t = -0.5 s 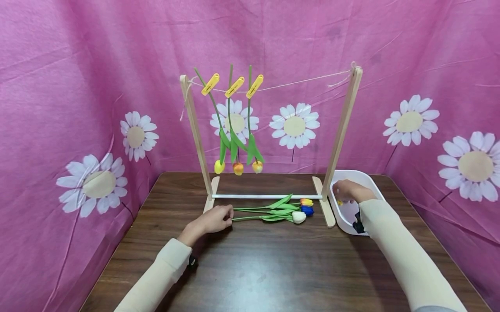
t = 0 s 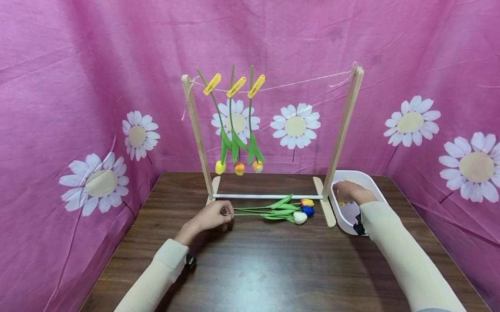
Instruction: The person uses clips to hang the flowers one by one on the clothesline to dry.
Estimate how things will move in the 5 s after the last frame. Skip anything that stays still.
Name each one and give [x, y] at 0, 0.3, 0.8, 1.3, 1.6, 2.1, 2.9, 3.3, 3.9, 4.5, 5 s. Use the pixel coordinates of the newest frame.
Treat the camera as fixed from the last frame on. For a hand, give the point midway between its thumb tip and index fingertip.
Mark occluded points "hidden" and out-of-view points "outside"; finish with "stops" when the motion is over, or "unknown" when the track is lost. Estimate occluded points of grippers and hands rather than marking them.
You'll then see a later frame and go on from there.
white tulip: [266, 216] [265, 212] [261, 204] [257, 202] [255, 200] [254, 195] [258, 190] [260, 182] [264, 168] [271, 148] [271, 137]
yellow clothes clip: [341, 202] [342, 202] [339, 185] [344, 170] [345, 168] [342, 167] [348, 162] [346, 154] [325, 148] [307, 141] [299, 135]
left hand: [236, 218] [237, 211] [239, 196] [240, 188] [247, 192] [255, 190] [261, 182] [264, 173] [271, 157] [278, 135] [279, 122]
right hand: [347, 201] [345, 198] [344, 188] [347, 171] [348, 169] [344, 169] [351, 158] [351, 151] [331, 146] [311, 139] [305, 130]

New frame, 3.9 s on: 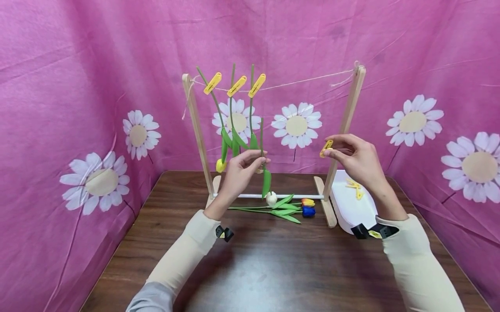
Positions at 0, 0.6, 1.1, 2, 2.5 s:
white tulip: [264, 167] [272, 147] [272, 136] [275, 129] [275, 128]
yellow clothes clip: [327, 147] [308, 140] [300, 135] [288, 105] [285, 80]
left hand: [272, 156] [278, 134] [280, 121] [282, 114] [282, 113]
right hand: [332, 146] [312, 138] [306, 130] [297, 92] [295, 65]

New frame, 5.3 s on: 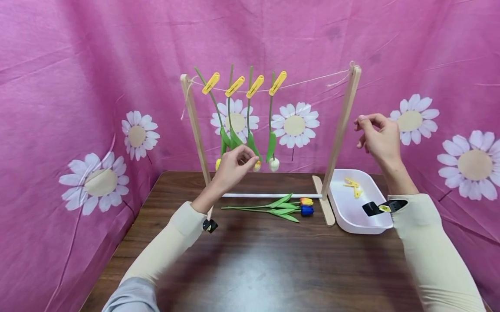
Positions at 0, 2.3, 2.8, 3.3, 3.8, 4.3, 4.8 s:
red and yellow tulip: [269, 205] [269, 205] [268, 203] [267, 201] [267, 196] [263, 188] [260, 184]
yellow clothes clip: [352, 183] [347, 188] [348, 182] [349, 175] [352, 167] [352, 158] [351, 148]
left hand: [261, 158] [246, 209] [246, 204] [242, 202] [243, 193] [246, 176] [254, 175]
right hand: [364, 118] [356, 194] [356, 188] [355, 178] [357, 168] [353, 157] [354, 148]

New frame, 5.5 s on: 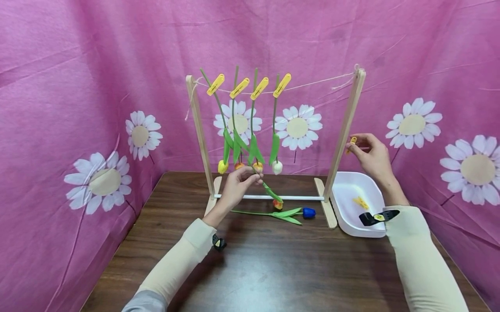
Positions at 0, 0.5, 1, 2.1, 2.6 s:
red and yellow tulip: [261, 181] [269, 173] [279, 159] [296, 128] hidden
yellow clothes clip: [353, 141] [362, 130] [340, 125] [315, 101] hidden
left hand: [265, 175] [273, 164] [288, 149] [306, 115] unknown
right hand: [357, 140] [367, 127] [349, 118] [325, 91] unknown

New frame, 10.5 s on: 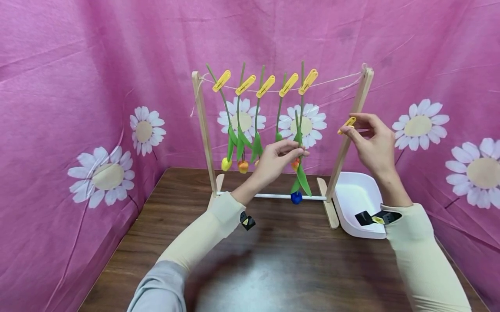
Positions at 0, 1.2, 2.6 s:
blue tulip: [300, 162] [321, 131] [319, 123]
yellow clothes clip: [347, 126] [338, 98] [333, 80]
left hand: [310, 149] [333, 115] [330, 104]
right hand: [355, 120] [350, 87] [347, 64]

